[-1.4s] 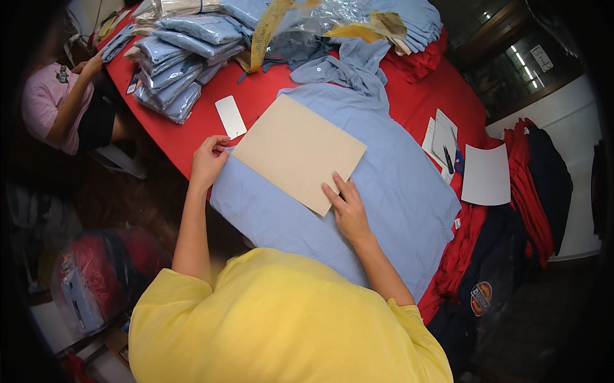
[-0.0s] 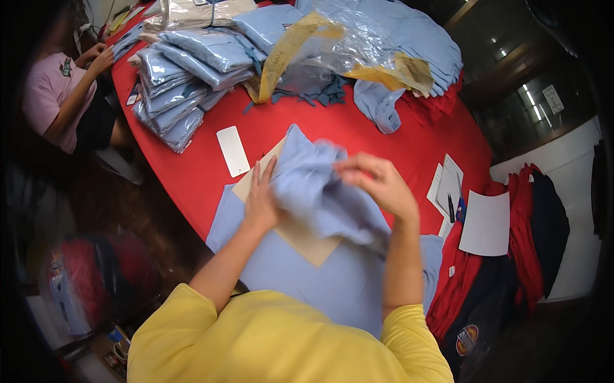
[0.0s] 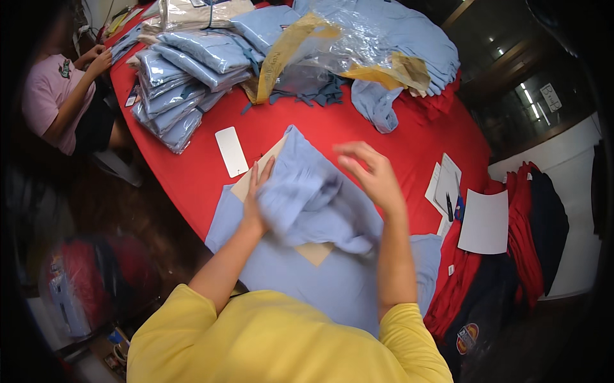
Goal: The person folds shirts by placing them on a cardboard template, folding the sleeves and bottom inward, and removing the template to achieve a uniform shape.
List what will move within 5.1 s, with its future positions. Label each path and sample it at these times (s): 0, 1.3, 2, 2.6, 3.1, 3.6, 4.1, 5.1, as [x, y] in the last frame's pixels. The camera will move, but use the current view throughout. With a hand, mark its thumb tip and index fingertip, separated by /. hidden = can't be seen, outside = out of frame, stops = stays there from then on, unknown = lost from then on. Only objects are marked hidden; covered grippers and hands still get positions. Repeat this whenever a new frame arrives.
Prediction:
light blue button shirt: [321, 235] [345, 273] [330, 259] [341, 264] [343, 269] [334, 263] [354, 243] [352, 248]
beige cardboard template: [278, 206] [286, 147] stops
left hand: [291, 200]/[291, 173] [283, 197]/[299, 184] [275, 206]/[283, 194] [282, 206]/[289, 185] [286, 205]/[295, 174] [286, 206]/[286, 181] [290, 190]/[286, 170] [271, 148]/[271, 142]
right hand: [341, 165]/[338, 149] [415, 332]/[423, 321] [364, 276]/[380, 256] [382, 279]/[397, 267] [394, 270]/[407, 258] [251, 288]/[245, 278] [374, 246]/[383, 237] [430, 290]/[435, 292]

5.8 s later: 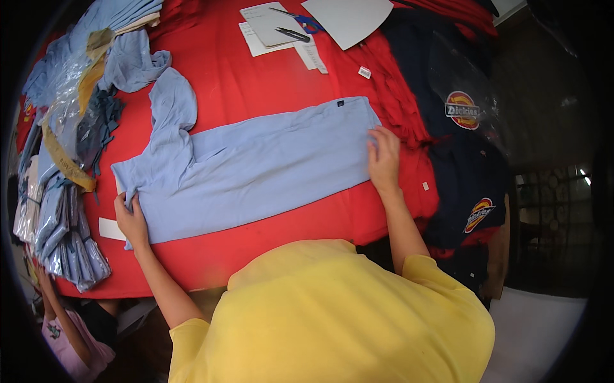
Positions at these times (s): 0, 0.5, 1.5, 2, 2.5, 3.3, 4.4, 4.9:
light blue button shirt: [251, 170] [251, 171] [199, 177] [227, 176] [248, 166] [211, 177] [215, 176] [210, 180]
left hand: [133, 194]/[126, 194] [134, 196]/[127, 196] [142, 200]/[132, 184] [136, 199]/[138, 195] [188, 184]/[186, 169] [235, 176]/[229, 148] [310, 121]/[300, 110] [300, 115]/[286, 106]
right hand: [371, 142]/[373, 132] [399, 169]/[404, 164] [174, 58]/[175, 47] [285, 178]/[266, 180] [372, 151]/[392, 137] [272, 182]/[263, 173] [316, 153]/[319, 152] [286, 165]/[278, 155]

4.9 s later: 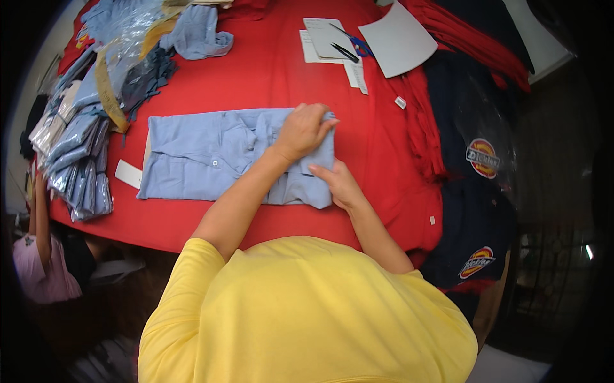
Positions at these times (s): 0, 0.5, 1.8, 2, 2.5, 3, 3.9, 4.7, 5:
light blue button shirt: [240, 156] [235, 163] [198, 162] [203, 161] [265, 145] [256, 125] [260, 127] [259, 133] [260, 133]
beige cardboard template: [148, 148] [148, 148] hidden hidden hidden hidden hidden [270, 182] [270, 182]
left hand: [336, 122]/[327, 111] [306, 170]/[294, 153] [152, 145]/[149, 153] [154, 150]/[152, 157] [242, 188]/[240, 183] [233, 169]/[219, 162] [227, 169]/[222, 173] [228, 179]/[224, 187] [229, 177]/[222, 190]
right hand: [312, 165]/[307, 155] [324, 172]/[312, 168] [230, 184]/[233, 178] [237, 167]/[245, 159] [257, 140]/[258, 113] [252, 146]/[245, 124] [310, 150]/[321, 139] [315, 156]/[318, 160] [310, 160]/[323, 166]

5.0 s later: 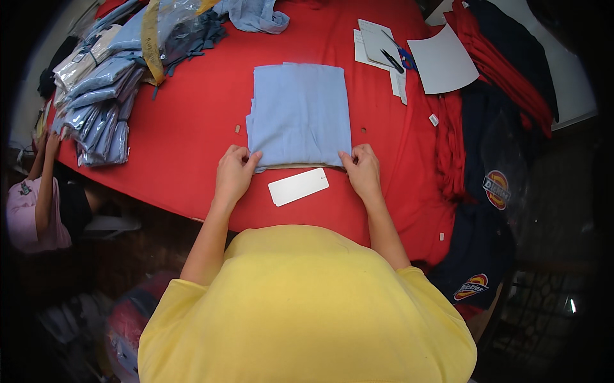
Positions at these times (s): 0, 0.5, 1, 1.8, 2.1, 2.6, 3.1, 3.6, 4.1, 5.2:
light blue button shirt: [299, 117] [297, 118] [296, 138] [283, 155] [211, 160] [151, 150] [145, 146] stops
beige cardboard template: [299, 166] [299, 167] [308, 93] [292, 99] [216, 106] [163, 106] [163, 98] stops
light blue button shirt: hidden hidden hidden hidden hidden outside outside outside [313, 88] [319, 163]
left hand: [259, 153]/[248, 164] [259, 162]/[248, 156] [215, 87]/[224, 87] [255, 95]/[254, 93] [182, 100]/[182, 95] [163, 139]/[156, 137] outside outside [337, 169]/[347, 149] [270, 191]/[276, 181]
right hand: [341, 154]/[351, 163] [334, 160]/[350, 147] [389, 97]/[383, 86] [326, 102]/[325, 102] [248, 112]/[246, 109] [209, 108]/[205, 103] [277, 82]/[273, 81] [274, 83]/[271, 81] [398, 161]/[400, 140] [395, 187]/[389, 176]

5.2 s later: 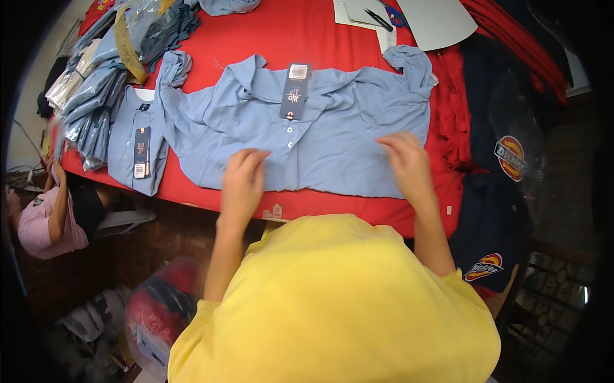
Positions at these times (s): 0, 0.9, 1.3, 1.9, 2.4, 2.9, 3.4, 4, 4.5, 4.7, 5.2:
light blue button shirt: [302, 134] [299, 129] [296, 134] [297, 133] [297, 133] [297, 131] [289, 132] stops
black thread snips: [378, 20] [378, 20] [378, 20] [378, 20] [378, 20] [378, 20] [378, 18] [287, 177] [307, 160] [309, 159] [289, 167]
left hand: [253, 167]/[258, 156] [268, 179]/[266, 174] [250, 191]/[251, 185] [289, 188]/[266, 145] [286, 187]/[272, 161] [281, 184]/[277, 180] [279, 180]/[275, 178] [273, 171]/[270, 170] [279, 165]/[274, 160] [284, 162]/[280, 157] [280, 155]/[275, 154]
right hand: [389, 155]/[382, 143] [298, 189]/[286, 182] [326, 190]/[316, 188] [292, 163]/[286, 151] [287, 161]/[284, 152] [360, 52]/[358, 45] [382, 22]/[380, 15] [293, 183]/[295, 173] [305, 170]/[308, 159] [305, 167]/[309, 154] [294, 173]/[296, 162]

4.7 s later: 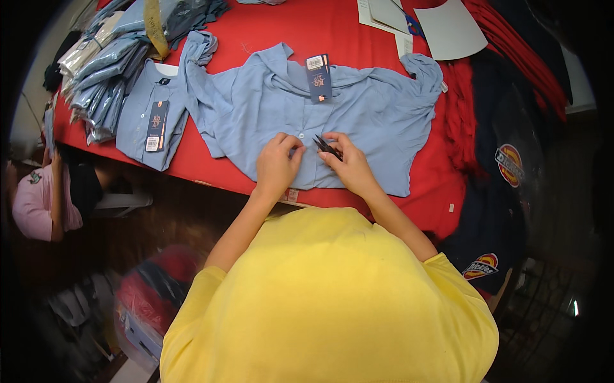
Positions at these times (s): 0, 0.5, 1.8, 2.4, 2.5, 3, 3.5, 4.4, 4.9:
black thread snips: [327, 147] [308, 153] [317, 144] [318, 145] [317, 145] [322, 142] [321, 141] [328, 132] [310, 137]
left hand: [302, 149]/[298, 144] [298, 142]/[292, 141] [301, 168]/[297, 158] [297, 170]/[294, 166] [297, 169]/[294, 165] [302, 154]/[299, 149] [299, 154]/[299, 149] [305, 136]/[301, 128] [298, 129]/[295, 129]
right hand: [322, 156]/[326, 144] [311, 160]/[313, 150] [310, 146]/[311, 142] [311, 147]/[311, 143] [310, 148]/[311, 143] [313, 144]/[314, 137] [313, 142]/[315, 138] [317, 134]/[320, 125] [315, 147]/[314, 135]

